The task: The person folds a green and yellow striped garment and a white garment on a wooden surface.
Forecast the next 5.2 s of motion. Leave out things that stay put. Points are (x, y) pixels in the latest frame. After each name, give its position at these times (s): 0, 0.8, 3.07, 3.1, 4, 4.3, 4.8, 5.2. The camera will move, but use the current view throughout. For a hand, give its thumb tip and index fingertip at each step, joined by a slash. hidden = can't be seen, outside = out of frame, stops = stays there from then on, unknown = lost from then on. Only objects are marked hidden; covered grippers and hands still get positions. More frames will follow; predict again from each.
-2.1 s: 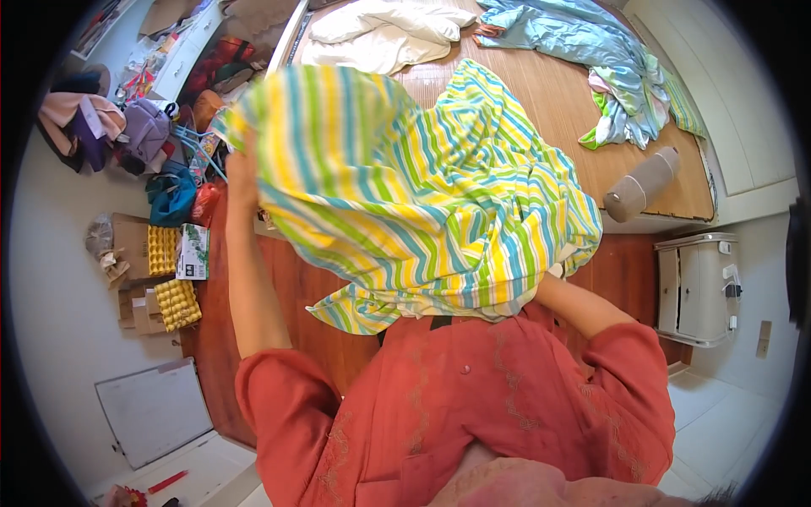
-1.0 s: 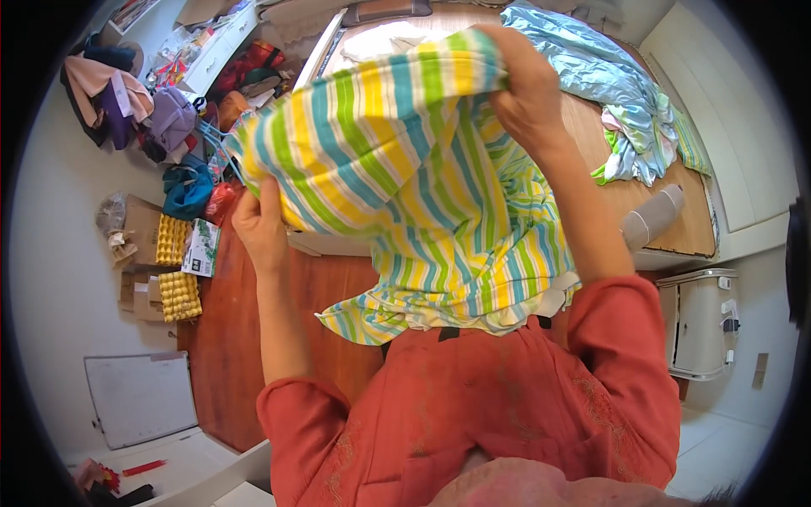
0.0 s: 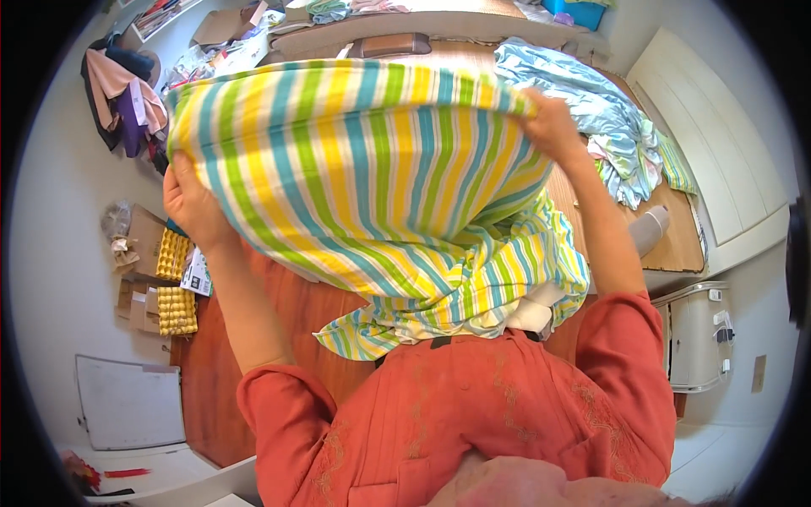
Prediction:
green and yellow striped cover: (387, 196) (373, 234) (465, 189) (465, 189) (402, 204) (430, 199) (453, 182) (452, 185)
cream white quilt: (532, 312) (532, 312) (532, 312) (532, 312) (514, 212) (489, 243) (433, 248) (430, 270)
left hand: (180, 153)/(201, 142) (175, 212)/(179, 202) (358, 274)/(346, 248) (351, 282)/(338, 259) (323, 279)/(331, 284) (346, 320)/(348, 326) (392, 311)/(379, 285) (367, 295)/(372, 291)
right hand: (503, 113)/(517, 102) (504, 212)/(503, 197) (549, 271)/(550, 261) (548, 286)/(549, 275) (627, 236)/(625, 234) (559, 263)/(564, 244) (426, 316)/(420, 301) (463, 257)/(468, 245)

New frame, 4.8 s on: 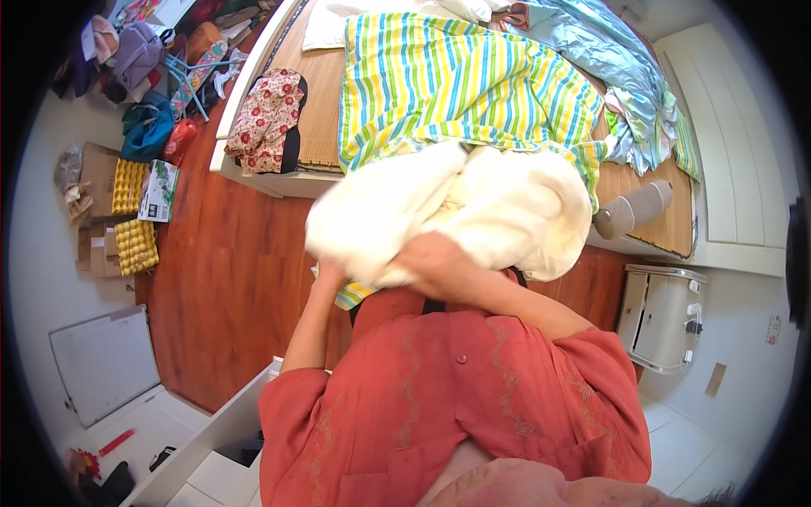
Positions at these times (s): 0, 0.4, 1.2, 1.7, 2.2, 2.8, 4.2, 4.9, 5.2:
green and yellow striped cover: (456, 101) (455, 105) (462, 105) (461, 103) (453, 98) (442, 108) (457, 106) (427, 94) (426, 102)
cream white quilt: (450, 209) (439, 226) (436, 230) (454, 224) (443, 221) (447, 220) (464, 208) (437, 212) (438, 216)
left hand: (369, 246)/(355, 216) (341, 229)/(346, 222) (309, 219)/(319, 210) (352, 202)/(344, 185) (335, 134)/(330, 128) (341, 167)/(334, 158) (350, 214)/(329, 191) (330, 221)/(317, 225) (326, 232)/(324, 247)
right hand: (414, 269)/(408, 250) (463, 198)/(470, 182) (482, 210)/(481, 213) (416, 233)/(405, 229) (396, 200)/(390, 188) (427, 166)/(432, 147) (454, 211)/(460, 202) (424, 236)/(434, 199) (412, 233)/(416, 215)

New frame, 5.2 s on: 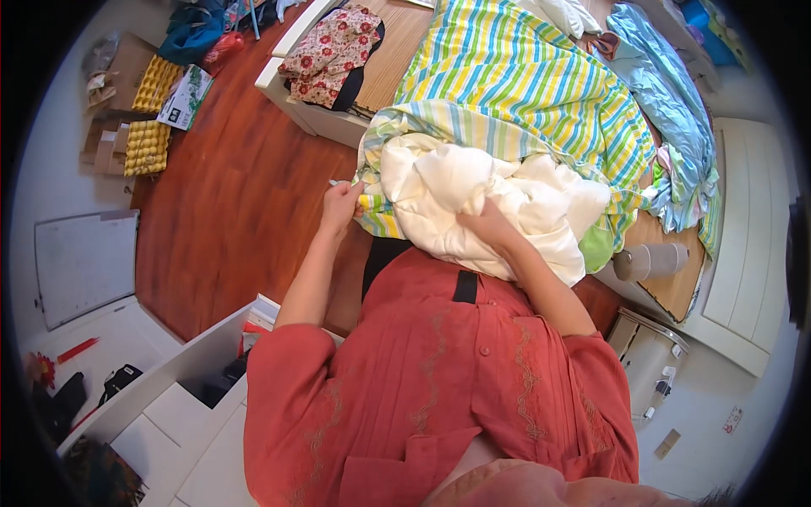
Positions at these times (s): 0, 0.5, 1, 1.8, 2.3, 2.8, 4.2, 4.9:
green and yellow striped cover: (507, 91) (433, 106) (510, 101) (513, 106) (517, 108) (513, 117) (502, 132) (502, 136)
cream white quilt: (488, 205) (531, 146) (525, 213) (507, 221) (498, 223) (526, 228) (559, 222) (573, 221)
left hand: (364, 185)/(358, 200) (360, 220)/(359, 237) (480, 274)/(449, 278) (388, 217)/(370, 208) (370, 214)/(366, 220) (415, 222)/(409, 223) (411, 190)/(422, 160) (392, 106)/(417, 100)
right hand: (459, 213)/(464, 196) (509, 168)/(514, 143) (422, 221)/(415, 203) (422, 269)/(411, 268) (403, 264)/(395, 245) (395, 273)/(386, 261) (433, 215)/(419, 194) (429, 221)/(416, 198)

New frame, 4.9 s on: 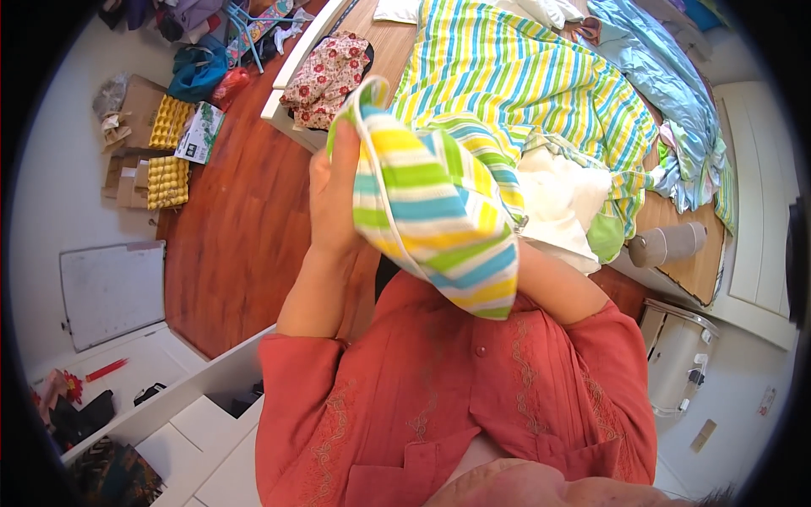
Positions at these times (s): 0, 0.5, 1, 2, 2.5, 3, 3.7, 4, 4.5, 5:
green and yellow striped cover: (482, 133) (492, 114) (480, 129) (498, 123) (540, 129) (608, 139) (624, 135) (624, 135) (624, 135) (592, 119)
cream white quilt: (560, 203) (561, 201) (554, 197) (548, 222) (565, 219) (537, 219) (506, 202) (522, 206) (576, 150) (518, 157)
left hand: (350, 123)/(377, 113) (454, 207)/(443, 206) (522, 314)/(497, 309) (434, 223)/(413, 239) (359, 287)/(343, 196) (235, 198)/(205, 179) (392, 209)/(381, 179) (475, 241)/(498, 216) (424, 177)/(417, 146) (485, 214)/(496, 170)
right hand: (417, 223)/(404, 204) (439, 155)/(430, 136) (413, 221)/(396, 203) (397, 289)/(377, 270) (422, 257)/(396, 247) (463, 242)/(454, 225) (552, 267)/(564, 244) (572, 263)/(567, 255) (530, 172)/(525, 158) (573, 179)/(572, 174)

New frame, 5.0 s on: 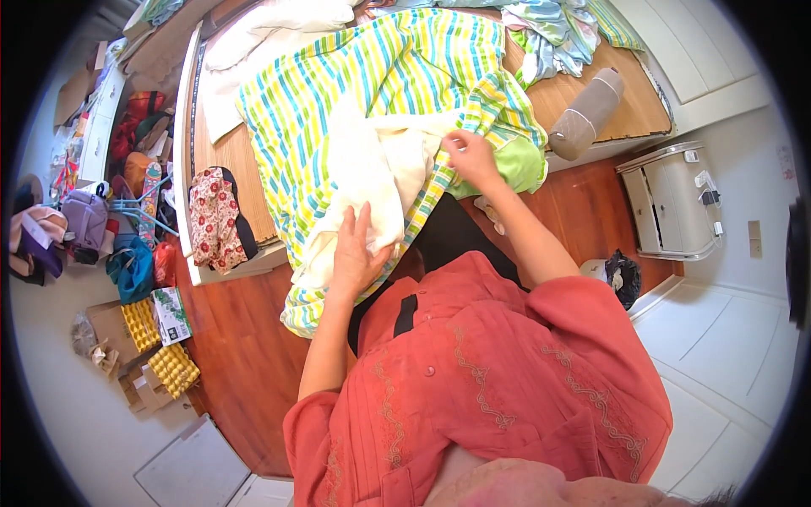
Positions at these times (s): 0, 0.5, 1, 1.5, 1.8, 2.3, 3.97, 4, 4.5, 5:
green and yellow striped cover: (387, 101) (392, 98) (389, 94) (406, 102) (402, 114) (389, 129) (450, 162) (455, 164) (413, 195) (397, 169)
cream white quilt: (374, 177) (379, 175) (380, 172) (384, 188) (341, 196) (386, 220) (362, 237) (363, 236) (327, 252) (339, 250)
left hand: (386, 245)/(363, 205) (364, 249)/(361, 220) (403, 182)/(358, 142) (330, 210)/(326, 187) (290, 246)/(285, 220) (380, 276)/(369, 234) (471, 213)/(470, 190) (469, 212)/(469, 189) (420, 210)/(436, 186) (465, 234)/(469, 196)
right hand: (438, 150)/(437, 145) (480, 155)/(478, 163) (449, 164)/(457, 143) (463, 216)/(449, 194) (460, 270)/(435, 260) (488, 214)/(489, 217) (448, 218)/(442, 207) (436, 230)/(430, 219) (506, 209)/(508, 180) (490, 208)/(481, 166)

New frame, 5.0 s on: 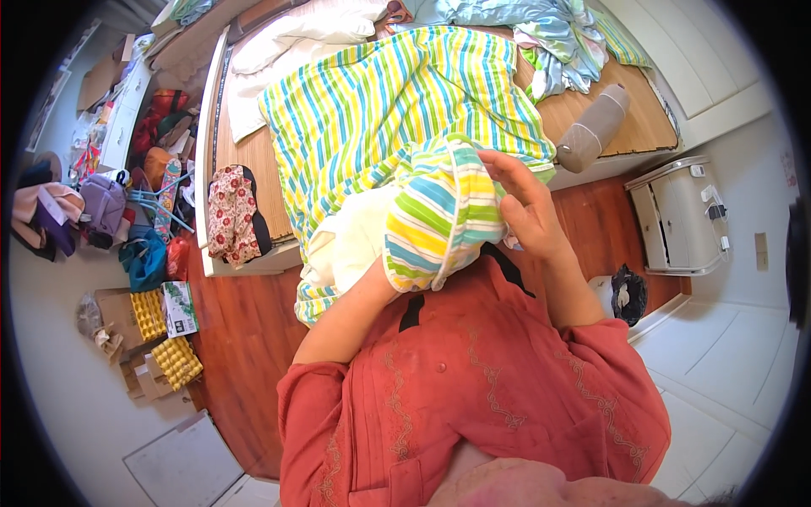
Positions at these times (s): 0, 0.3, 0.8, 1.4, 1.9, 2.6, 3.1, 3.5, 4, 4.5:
green and yellow striped cover: (405, 139) (400, 139) (395, 145) (387, 137) (378, 140) (366, 143) (364, 145) (363, 141) (370, 145) (376, 157)
cream white quilt: (352, 234) (348, 235) (332, 243) (340, 242) (348, 242) (328, 251) (345, 242) (343, 242) (325, 247) (367, 253)
left hand: (469, 225)/(474, 191) (443, 199)/(451, 175) (422, 194)/(438, 172) (453, 201)/(462, 172) (446, 205)/(477, 194) (423, 181)/(442, 163) (437, 185)/(455, 163) (451, 172)/(469, 143) (443, 181)/(460, 155) (493, 248)/(500, 227)
right hand: (491, 198)/(483, 160) (462, 211)/(464, 200) (464, 230)/(467, 227) (473, 217)/(467, 211) (471, 202)/(464, 177) (484, 182)/(483, 180) (446, 249)/(455, 235) (419, 265)/(425, 259) (441, 273)/(433, 260) (499, 193)/(483, 179)

